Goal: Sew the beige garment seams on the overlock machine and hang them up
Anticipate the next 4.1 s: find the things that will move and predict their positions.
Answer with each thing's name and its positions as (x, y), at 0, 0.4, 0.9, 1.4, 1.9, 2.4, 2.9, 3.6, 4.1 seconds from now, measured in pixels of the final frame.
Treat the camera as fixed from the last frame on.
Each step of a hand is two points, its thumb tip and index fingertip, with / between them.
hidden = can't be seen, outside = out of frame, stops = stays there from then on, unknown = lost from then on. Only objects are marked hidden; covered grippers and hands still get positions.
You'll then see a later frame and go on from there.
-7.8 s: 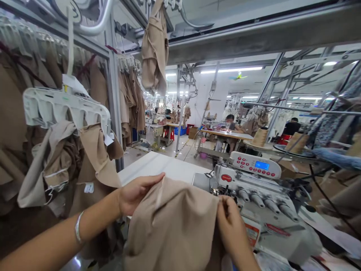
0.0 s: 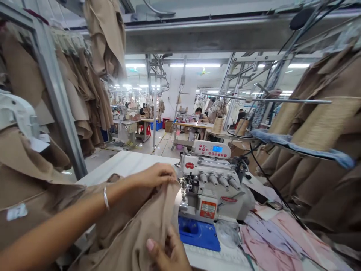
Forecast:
beige gathered garment panel with grey lining: (138, 230) (153, 226) (151, 228) (150, 223) (151, 213) (157, 216) (152, 206) (152, 206) (154, 206)
left hand: (177, 178)/(176, 181) (185, 193)/(180, 194) (182, 194)/(179, 196) (176, 201)/(182, 203) (180, 206)/(184, 199) (180, 183)/(185, 181) (175, 230)/(179, 221) (169, 211)/(177, 211) (189, 236)/(189, 227)
right hand: (160, 233)/(162, 217) (175, 214)/(167, 221) (166, 225)/(164, 235) (169, 229)/(166, 241) (186, 225)/(182, 238) (182, 209)/(181, 221) (179, 239)/(174, 234) (171, 219)/(167, 220) (182, 236)/(179, 220)

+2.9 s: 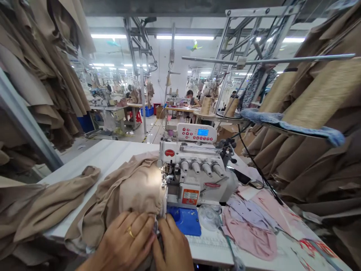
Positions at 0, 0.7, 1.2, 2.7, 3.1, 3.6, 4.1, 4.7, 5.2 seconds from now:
beige gathered garment panel with grey lining: (123, 202) (121, 202) (125, 202) (127, 194) (129, 196) (130, 199) (125, 196) stops
left hand: (148, 227)/(153, 215) (143, 206)/(154, 203) (160, 235)/(163, 222) (161, 214)/(166, 199) (157, 205)/(164, 188) (129, 215)/(143, 206) (148, 205)/(158, 202) (158, 219)/(163, 217) (155, 225)/(161, 223)
right hand: (156, 231)/(151, 226) (142, 216)/(141, 215) (157, 230)/(158, 210) (163, 208)/(156, 212) (165, 202)/(158, 205) (160, 219)/(154, 203) (145, 212)/(144, 202) (158, 218)/(153, 228) (160, 219)/(155, 230)

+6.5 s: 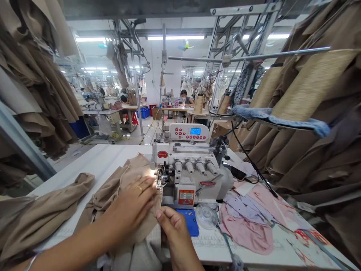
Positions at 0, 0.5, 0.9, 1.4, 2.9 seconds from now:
beige gathered garment panel with grey lining: (124, 205) (126, 208) (124, 212) (116, 208) (117, 205)
left hand: (152, 203)/(159, 192) (150, 200)/(155, 187) (113, 208)/(122, 206) (142, 241)/(152, 236) (147, 217)/(154, 203)
right hand: (157, 210)/(152, 221) (157, 205)/(153, 215) (146, 224)/(145, 207) (151, 223)/(146, 212) (157, 226)/(153, 243)

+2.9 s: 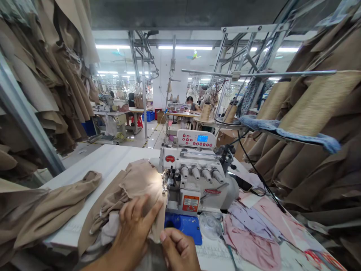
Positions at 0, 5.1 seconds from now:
beige gathered garment panel with grey lining: (125, 205) (101, 213)
left hand: (152, 220)/(160, 206) (140, 196)/(132, 190)

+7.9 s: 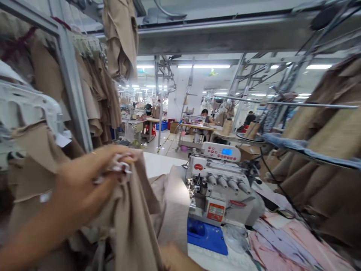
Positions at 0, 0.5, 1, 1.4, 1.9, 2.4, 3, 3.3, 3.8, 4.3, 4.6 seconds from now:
beige gathered garment panel with grey lining: (144, 215) (156, 197) (157, 222) (157, 221) (156, 223) (157, 210) (169, 213) (164, 207) (163, 222) (167, 211) (163, 208)
left hand: (127, 174)/(138, 163) (165, 223)/(174, 202) (186, 192)/(184, 195) (190, 196)/(189, 199) (189, 200)/(191, 204) (191, 208)/(194, 205) (184, 180)/(187, 180) (176, 224)/(184, 223) (165, 190)/(167, 189) (193, 213)/(191, 215) (180, 219)/(191, 217)

